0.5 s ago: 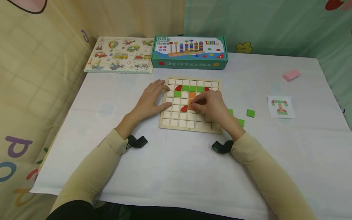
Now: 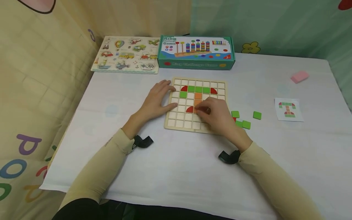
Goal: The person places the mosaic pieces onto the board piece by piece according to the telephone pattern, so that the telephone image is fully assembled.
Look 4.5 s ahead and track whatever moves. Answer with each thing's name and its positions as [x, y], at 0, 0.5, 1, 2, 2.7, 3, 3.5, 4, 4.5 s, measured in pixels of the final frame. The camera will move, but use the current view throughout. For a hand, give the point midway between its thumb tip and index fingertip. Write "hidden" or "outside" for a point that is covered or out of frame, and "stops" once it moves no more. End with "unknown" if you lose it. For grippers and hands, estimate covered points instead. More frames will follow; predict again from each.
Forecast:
green square tile: [235, 114] [235, 114] [234, 116] [237, 112] [235, 108] [233, 107] [223, 97] [222, 96] [216, 98]
right hand: [197, 110] [236, 111] [235, 116] [235, 112] [237, 105] [237, 104] [227, 92] [223, 94] [218, 95]

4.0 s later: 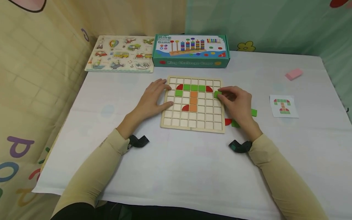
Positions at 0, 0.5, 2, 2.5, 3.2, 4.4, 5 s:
green square tile: [218, 94] [211, 96] stops
green square tile: [254, 112] [254, 112] [254, 112] [252, 113] [251, 114] [202, 117] [200, 116]
right hand: [218, 92] [213, 93] [212, 97] [237, 102] [251, 114] [203, 115] [200, 118]

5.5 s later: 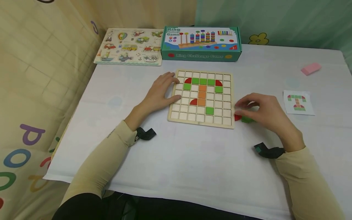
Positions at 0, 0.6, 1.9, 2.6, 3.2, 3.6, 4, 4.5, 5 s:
red quarter-circle tile: [238, 117] [239, 114] [210, 104] stops
green square tile: [254, 119] [254, 119] [254, 119] [254, 118] [254, 117] [254, 116] [252, 105] [245, 106] [208, 103]
right hand: [235, 110] [236, 115] [209, 101] [232, 101] [250, 116] [249, 118] [248, 107] [246, 104] [210, 101]

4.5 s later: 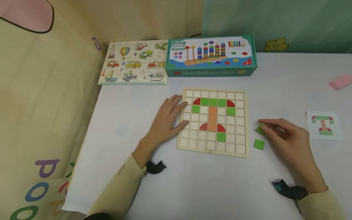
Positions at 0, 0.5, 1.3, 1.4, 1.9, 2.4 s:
green square tile: [261, 130] [219, 129] [211, 136] stops
green square tile: [259, 144] [259, 144] [259, 144] [259, 144] [258, 141] [205, 131]
right hand: [262, 127] [222, 128] [238, 132] [249, 135] [258, 145] [207, 131]

